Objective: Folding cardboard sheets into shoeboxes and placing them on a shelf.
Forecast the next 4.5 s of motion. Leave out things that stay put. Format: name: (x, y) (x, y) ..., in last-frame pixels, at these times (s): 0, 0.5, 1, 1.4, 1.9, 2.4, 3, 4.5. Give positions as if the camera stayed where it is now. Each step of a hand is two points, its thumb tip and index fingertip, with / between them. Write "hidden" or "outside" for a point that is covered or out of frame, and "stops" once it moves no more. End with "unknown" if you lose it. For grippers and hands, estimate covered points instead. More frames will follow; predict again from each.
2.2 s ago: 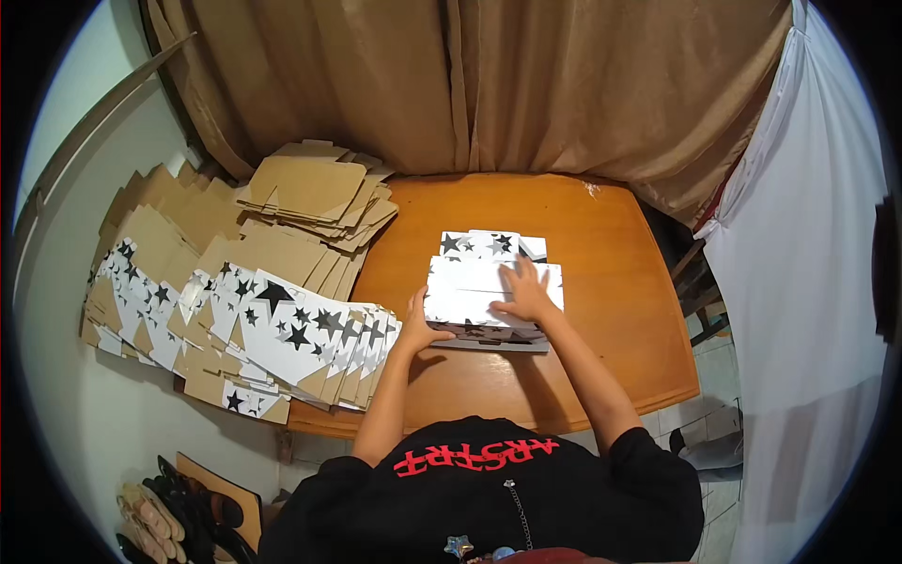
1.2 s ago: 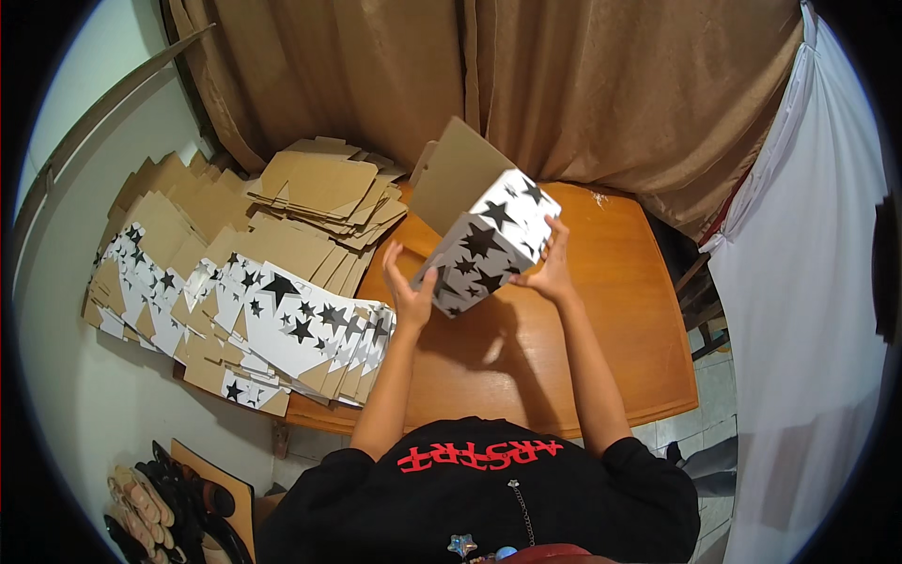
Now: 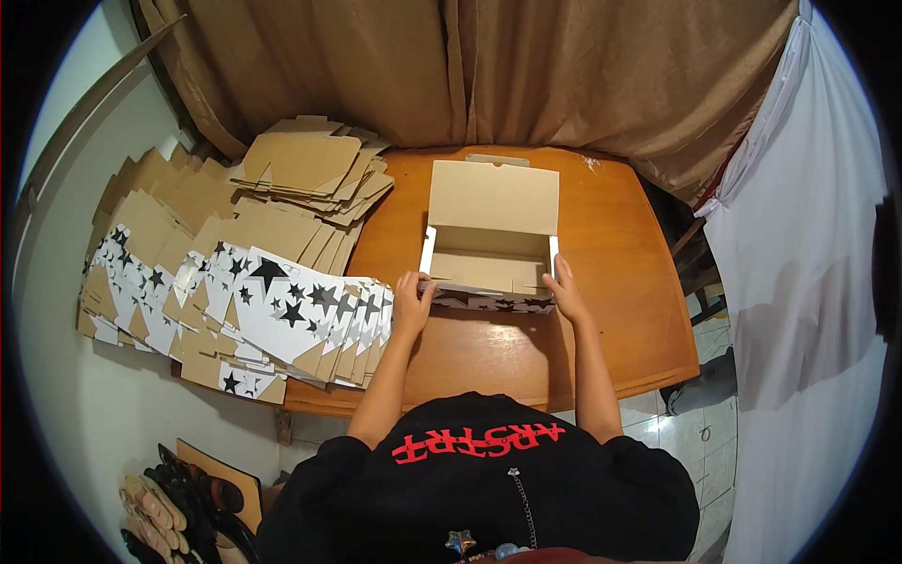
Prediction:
left hand: (433, 286)/(426, 283) (439, 283)/(438, 273) (482, 308)/(481, 287) (480, 319)/(481, 306) (471, 323)/(477, 306) (456, 309)/(440, 285) (459, 283)/(453, 269) (463, 290)/(466, 275)
right hand: (543, 276)/(558, 256) (535, 284)/(558, 257) (536, 263)/(559, 242) (571, 195)/(566, 198) (554, 257)/(549, 250) (522, 287)/(530, 268) (523, 288)/(529, 271) (523, 294)/(524, 280)

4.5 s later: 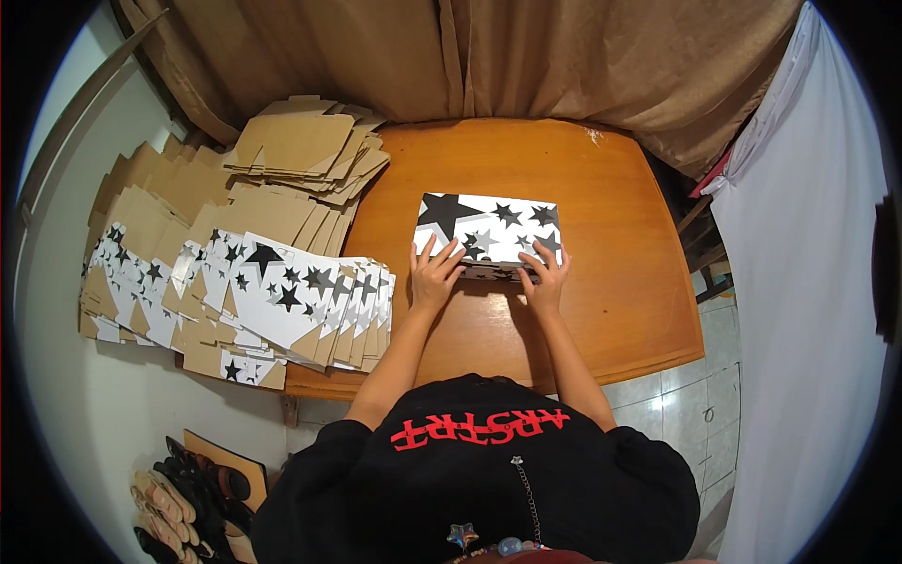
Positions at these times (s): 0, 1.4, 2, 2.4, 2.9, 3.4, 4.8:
white star-patterned shoebox: (488, 235) (485, 232) (485, 234) (474, 239) (377, 222) hidden hidden
left hand: (460, 267)/(462, 252) (474, 263)/(467, 250) (459, 265)/(461, 252) (477, 280)/(449, 268) (345, 328)/(309, 272) unknown
right hand: (522, 271)/(522, 256) (489, 258)/(497, 256) (491, 289)/(499, 279) (533, 263)/(536, 247) (425, 327)/(445, 302) (65, 419)/(63, 389) unknown

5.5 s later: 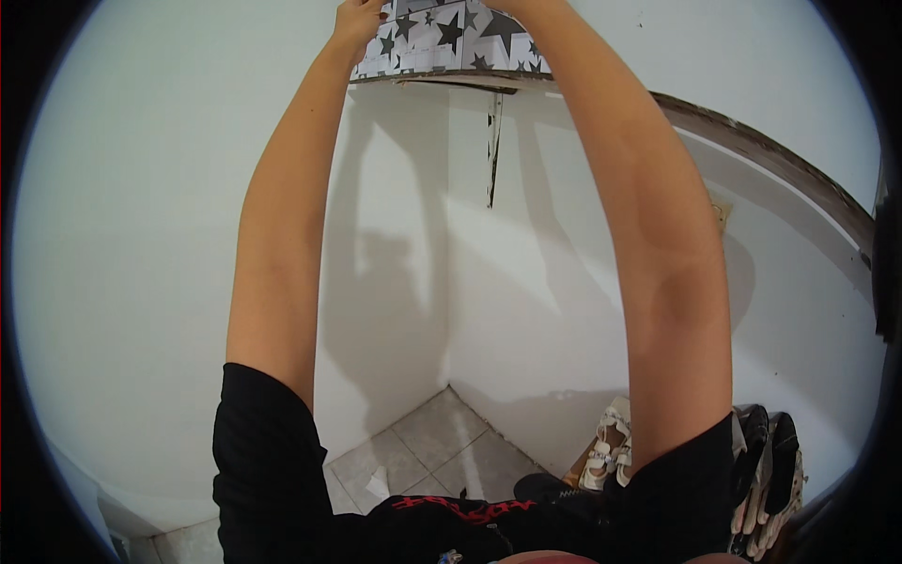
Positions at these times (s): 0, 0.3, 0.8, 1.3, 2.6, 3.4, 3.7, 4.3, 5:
left hand: outside outside/(402, 7) (450, 29)/(421, 16) (545, 83)/(534, 50) unknown
right hand: outside outside outside (577, 80)/(573, 34) unknown

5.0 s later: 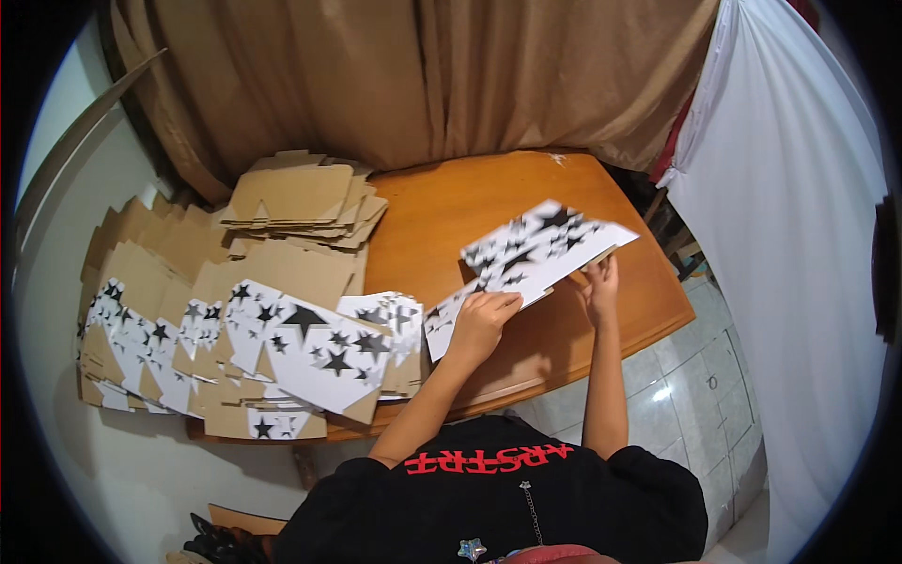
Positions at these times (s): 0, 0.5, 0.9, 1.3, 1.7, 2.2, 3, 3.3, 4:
white star-patterned shoebox: (524, 268) (554, 270) (558, 262) (534, 264) (520, 273) (515, 281) (516, 278) stops
left hand: (500, 315)/(513, 304) (551, 320)/(563, 314) (566, 280)/(563, 266) (492, 265)/(498, 241) (452, 279)/(451, 252) (468, 277)/(450, 273) (465, 308)/(455, 283) (455, 291)/(443, 269) (479, 305)/(465, 277)
right hand: (585, 266)/(596, 245) (603, 287)/(617, 266) (601, 271)/(608, 245) (610, 261)/(610, 238) (608, 270)/(603, 257) (573, 260)/(596, 255) (575, 256)/(579, 226) (569, 261)/(567, 238) (574, 265)/(576, 248)

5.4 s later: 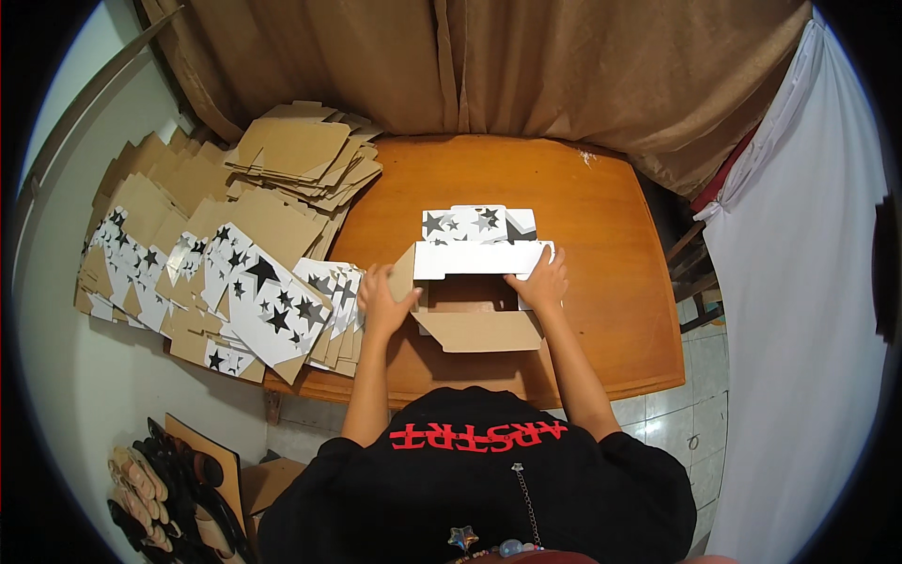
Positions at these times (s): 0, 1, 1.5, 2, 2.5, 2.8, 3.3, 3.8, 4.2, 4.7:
white star-patterned shoebox: (479, 282) (485, 285) (485, 282) (485, 278) (484, 278) (483, 277) (485, 278) (482, 277) (479, 247) (475, 219)
left hand: (424, 301)/(398, 275) (453, 312)/(452, 286) (434, 334)/(431, 308) (453, 285)/(441, 267) (453, 289)/(443, 270) (453, 290)/(442, 268) (445, 298)/(423, 269) (438, 327)/(416, 288) (433, 277)/(408, 245) (481, 256)/(473, 244)
right hand: (511, 279)/(550, 248) (509, 277)/(551, 249) (529, 259)/(556, 247) (524, 269)/(552, 248) (518, 283)/(551, 249) (519, 283)/(552, 249) (458, 298)/(463, 286) (440, 288)/(449, 243) (428, 235)/(443, 174) (536, 224)/(535, 195)

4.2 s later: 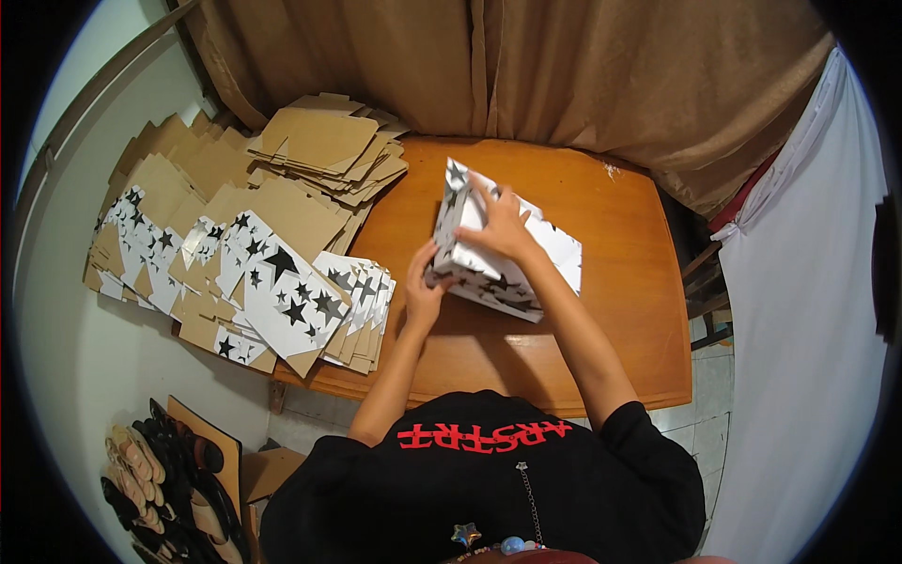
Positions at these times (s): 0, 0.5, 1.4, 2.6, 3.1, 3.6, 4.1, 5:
white star-patterned shoebox: (505, 254) (503, 226) (511, 269) stops
left hand: (457, 280)/(433, 246) (508, 263)/(501, 251) (475, 298)/(460, 271) (466, 283)/(445, 272) (493, 310)/(484, 295) (485, 320)/(493, 298) (482, 321)/(492, 300) (481, 294)/(485, 279)
right hand: (456, 239)/(474, 179) (562, 235)/(562, 206) (564, 281)/(575, 258) (579, 274)/(572, 267) (548, 289)/(557, 281) (529, 293)/(543, 275) (528, 293)/(533, 277) (506, 295)/(505, 286)

